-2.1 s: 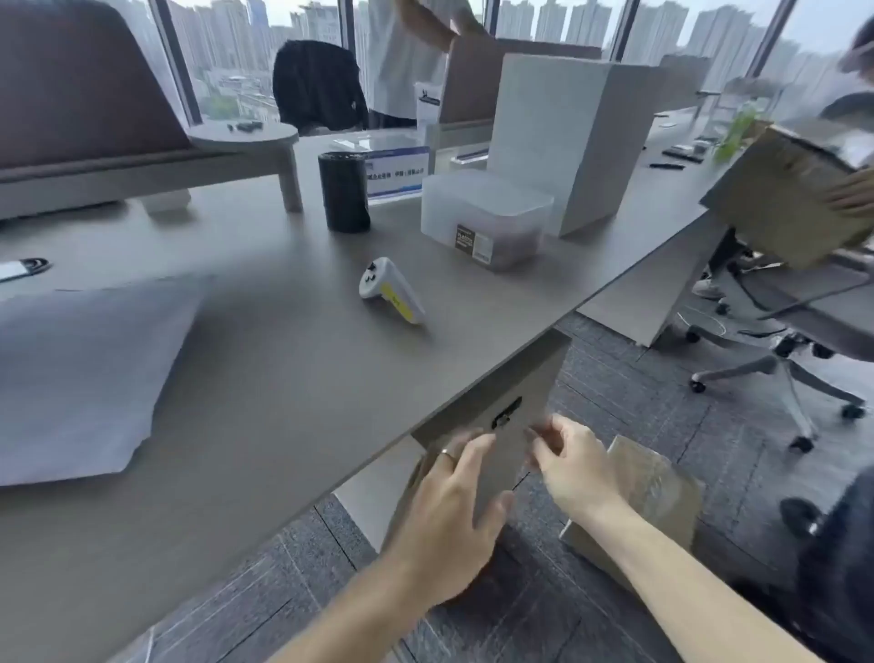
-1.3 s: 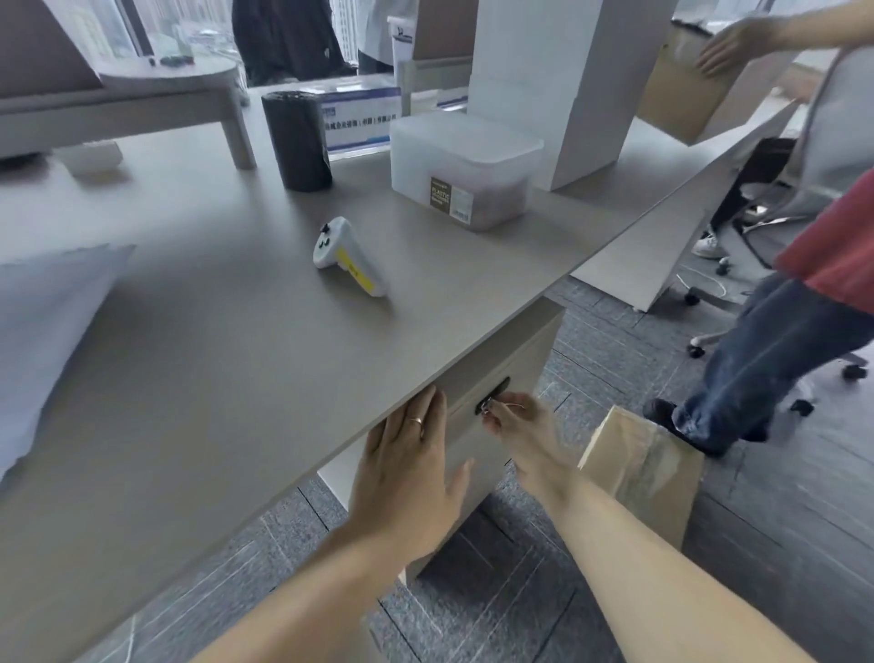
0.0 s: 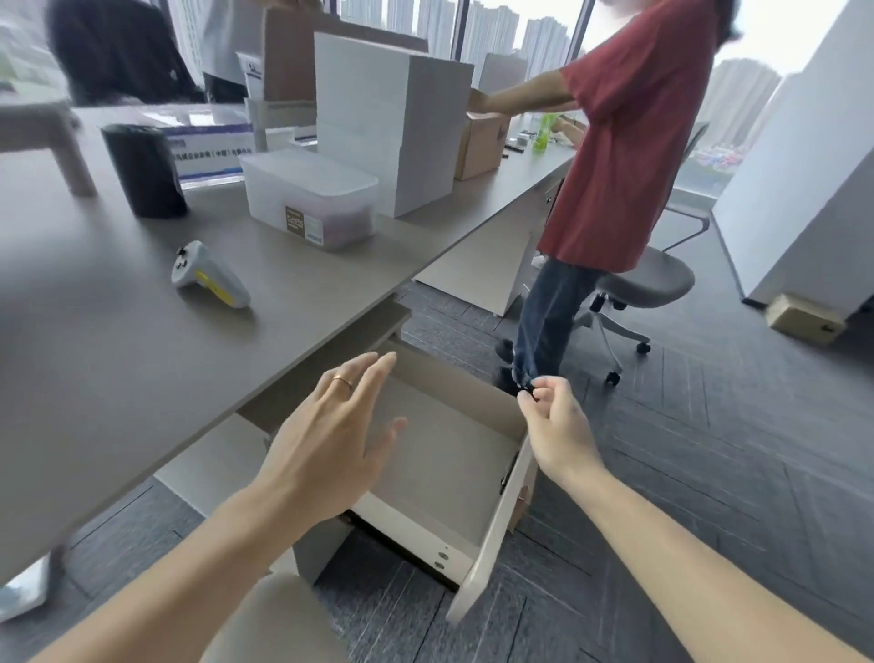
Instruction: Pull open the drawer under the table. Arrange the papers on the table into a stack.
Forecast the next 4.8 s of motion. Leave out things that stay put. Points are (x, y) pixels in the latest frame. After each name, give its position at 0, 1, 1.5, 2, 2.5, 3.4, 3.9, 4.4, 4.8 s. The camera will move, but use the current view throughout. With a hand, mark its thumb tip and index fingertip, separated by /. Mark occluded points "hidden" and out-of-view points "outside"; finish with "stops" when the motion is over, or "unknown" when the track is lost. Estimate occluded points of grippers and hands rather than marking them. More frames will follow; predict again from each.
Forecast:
right hand: (524, 391)/(531, 382) outside outside outside outside unknown

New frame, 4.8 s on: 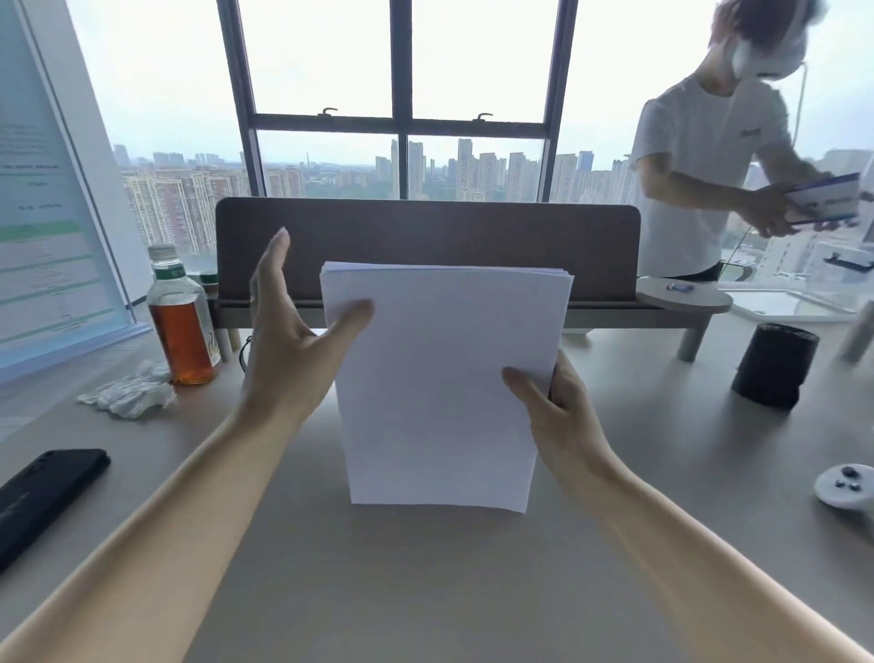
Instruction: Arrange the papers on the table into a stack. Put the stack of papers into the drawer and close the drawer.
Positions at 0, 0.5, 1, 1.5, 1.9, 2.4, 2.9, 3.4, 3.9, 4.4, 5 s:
stack of white papers: (442, 385) (445, 380) (447, 379) (514, 380) (547, 406) outside outside outside outside outside outside
left hand: (367, 298)/(300, 231) (376, 392)/(387, 361) (374, 394)/(379, 368) (430, 399)/(434, 388) (462, 419)/(480, 395) (807, 448)/(828, 419) outside outside outside outside outside
right hand: (509, 374)/(507, 344) (506, 378)/(506, 353) (504, 396)/(505, 366) (580, 411)/(577, 380) (616, 449)/(610, 419) outside outside outside outside outside outside

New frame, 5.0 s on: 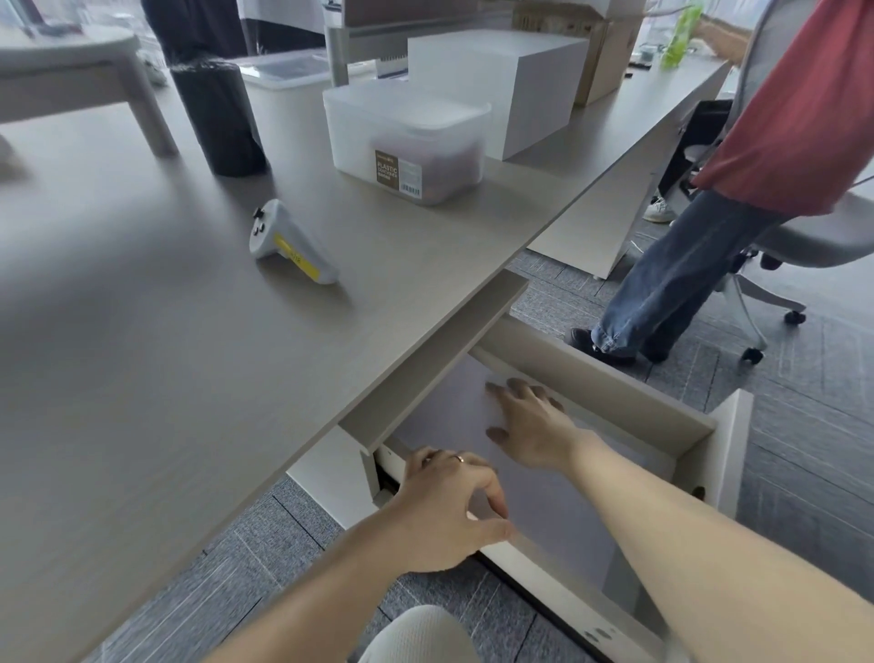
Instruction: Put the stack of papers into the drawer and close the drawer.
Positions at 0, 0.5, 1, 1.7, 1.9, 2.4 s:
beige cabinet drawer: (703, 472) (703, 472) (697, 574) (519, 449) (486, 418) (441, 378)
left hand: (520, 517)/(507, 505) (525, 521)/(510, 508) (462, 440)/(412, 371) (464, 421)/(420, 366) (460, 420)/(424, 371) (447, 431)/(428, 392)
right hand: (490, 431)/(490, 377) (521, 425)/(548, 378) (706, 478)/(754, 460) (554, 389)/(580, 378) (508, 372)/(523, 375) (470, 374)/(448, 362)

